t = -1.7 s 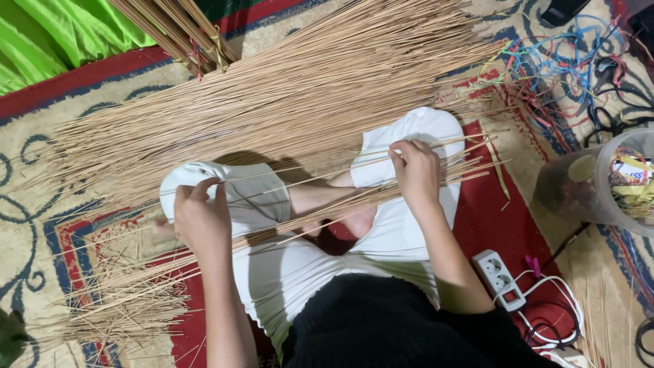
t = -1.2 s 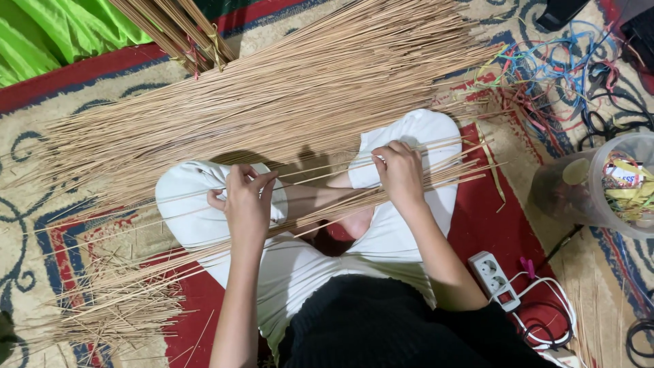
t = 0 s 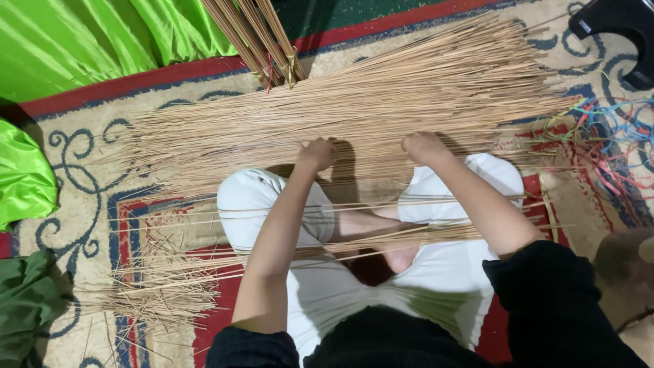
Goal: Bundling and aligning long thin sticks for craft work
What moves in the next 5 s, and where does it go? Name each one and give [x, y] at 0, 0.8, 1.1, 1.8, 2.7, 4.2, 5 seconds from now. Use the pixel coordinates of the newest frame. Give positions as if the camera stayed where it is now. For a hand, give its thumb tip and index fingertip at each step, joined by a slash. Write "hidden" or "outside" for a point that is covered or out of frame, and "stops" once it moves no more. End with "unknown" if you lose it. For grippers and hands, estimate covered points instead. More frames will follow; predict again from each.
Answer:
long thin brown stick: hidden [366, 149] [380, 127] [367, 178] [371, 195] [368, 203] [367, 204]
left hand: [334, 160]/[335, 154] [335, 155]/[334, 152] [334, 132]/[326, 124] [340, 178]/[327, 168] [357, 192]/[368, 188] [366, 200]/[375, 198] [372, 202]/[380, 198]
right hand: [411, 153]/[410, 154] [417, 139]/[417, 138] [450, 123]/[454, 120] [494, 179]/[500, 179] [485, 191]/[459, 188] [435, 202]/[432, 202] [425, 208]/[426, 209]

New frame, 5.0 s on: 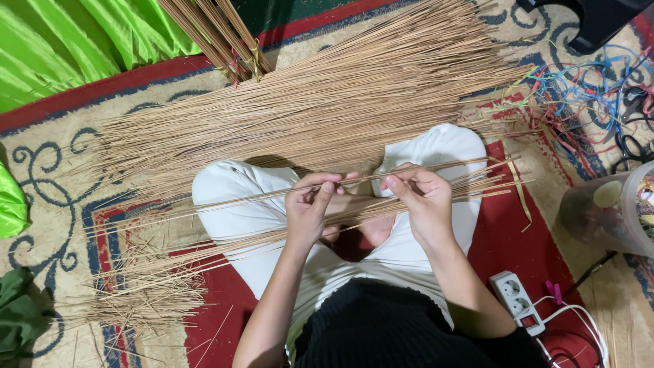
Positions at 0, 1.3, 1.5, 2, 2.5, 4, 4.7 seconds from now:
left hand: [337, 179]/[343, 176] [333, 173]/[342, 168] [348, 179]/[354, 171] [324, 178]/[329, 175] [331, 182]/[334, 177] [325, 179]/[329, 175] [319, 178]/[324, 173]
right hand: [387, 180]/[388, 182] [410, 167]/[430, 163] [399, 174]/[432, 167] [423, 167]/[440, 163] [402, 177]/[409, 168] [427, 167]/[414, 166] [425, 172]/[415, 169]

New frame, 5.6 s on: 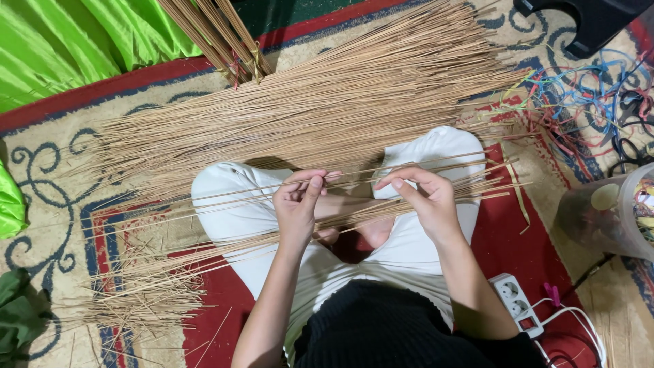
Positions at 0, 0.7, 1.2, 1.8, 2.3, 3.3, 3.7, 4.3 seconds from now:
long thin brown stick: [332, 175] [353, 180] [409, 165] [436, 163] [441, 164] [444, 172] [445, 173] [447, 168]
left hand: [318, 177]/[322, 172] [337, 181]/[341, 175] [306, 169]/[311, 163] [285, 166]/[294, 164] [271, 167]/[280, 165] [290, 172]/[300, 174] [296, 174]/[292, 164] [295, 175]/[294, 161]
right hand: [391, 182]/[382, 181] [387, 185]/[397, 172] [490, 158]/[486, 160] [504, 156]/[491, 161] [511, 160]/[499, 159] [433, 169]/[431, 169] [428, 169]/[427, 170] [426, 164]/[419, 169]

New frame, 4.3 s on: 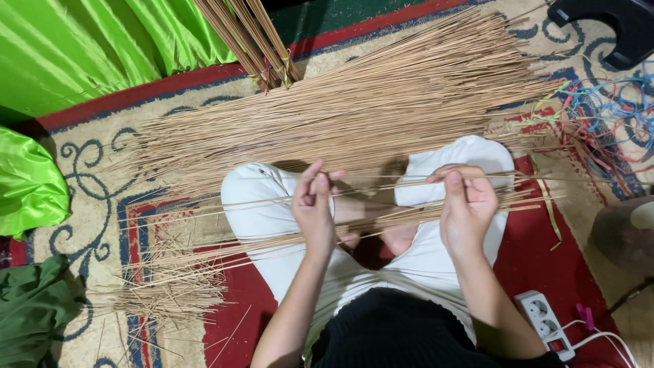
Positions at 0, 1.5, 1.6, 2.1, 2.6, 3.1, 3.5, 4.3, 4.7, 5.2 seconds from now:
long thin brown stick: [475, 175] [476, 170] [468, 170] [438, 173] [374, 168] [358, 170] [361, 174] [351, 173] [357, 172] [348, 168]
left hand: [322, 176]/[322, 163] [345, 178]/[347, 168] [329, 175]/[332, 167] [352, 177]/[353, 169] [296, 170]/[296, 158] [318, 172]/[313, 158] [325, 174]/[321, 162] [329, 174]/[334, 165] [345, 176]/[353, 170] [335, 173]/[346, 159]
right hand: [454, 170]/[446, 175] [456, 167]/[453, 168] [467, 166]/[456, 170] [469, 168]/[455, 171] [501, 164]/[478, 163] [500, 165]/[476, 166] [523, 189]/[463, 168] [486, 162]/[457, 164] [479, 160]/[447, 160] [461, 145]/[438, 141]

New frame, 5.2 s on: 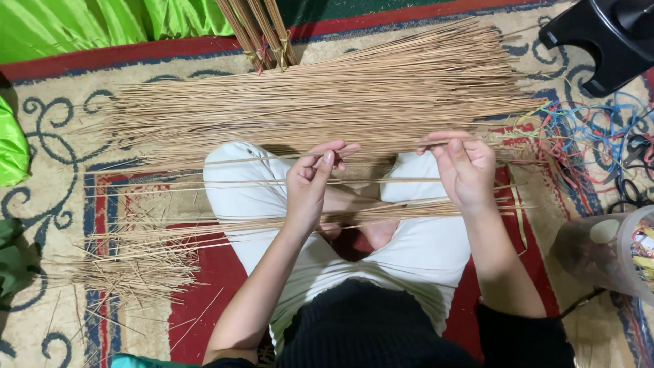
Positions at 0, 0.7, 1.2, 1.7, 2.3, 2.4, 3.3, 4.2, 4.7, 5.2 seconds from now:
long thin brown stick: [342, 151] [349, 158] [354, 161] [355, 165] [359, 174] [358, 176] [384, 157] [365, 158] [350, 180] [346, 184]
left hand: [331, 154]/[342, 142] [335, 154]/[349, 150] [349, 161]/[359, 154] [346, 163]/[359, 160] [362, 174]/[369, 168] [363, 175]/[371, 168] [290, 150]/[295, 149] [294, 156]/[294, 151] [297, 188]/[298, 182] [293, 191]/[294, 184]
right hand: [455, 141]/[433, 136] [460, 162]/[439, 160] [448, 164]/[430, 161] [446, 167]/[428, 165] [410, 180]/[408, 174] [404, 182]/[404, 174] [502, 157]/[486, 161] [448, 167]/[449, 160] [428, 184]/[425, 179] [423, 187]/[420, 182]

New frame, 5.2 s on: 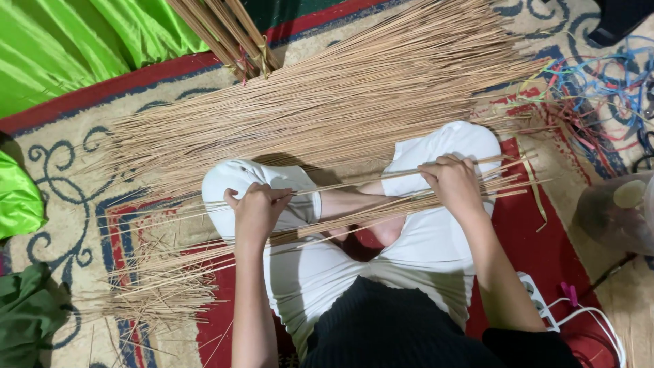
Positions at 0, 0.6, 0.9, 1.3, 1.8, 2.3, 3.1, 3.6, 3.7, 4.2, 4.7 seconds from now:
long thin pale stick: hidden hidden hidden [331, 133] [322, 121] [268, 159] [282, 177] [278, 183] [277, 178] [264, 171] [265, 178]
left hand: [289, 201]/[289, 194] [314, 128]/[313, 118] [319, 152]/[318, 142] [315, 148]/[314, 143] [303, 129]/[299, 120] [262, 161]/[255, 159] [302, 169]/[303, 156] [333, 171]/[339, 168] [329, 172]/[337, 168] [282, 166]/[287, 162] [316, 169]/[318, 164]
right hand: [423, 176]/[419, 171] [392, 111]/[395, 107] [388, 127]/[388, 127] [389, 120]/[389, 121] [452, 83]/[468, 80] [506, 133]/[491, 108] [448, 150]/[428, 150] [442, 163]/[420, 165] [444, 165]/[421, 170] [488, 142]/[470, 136] [435, 156]/[419, 159]

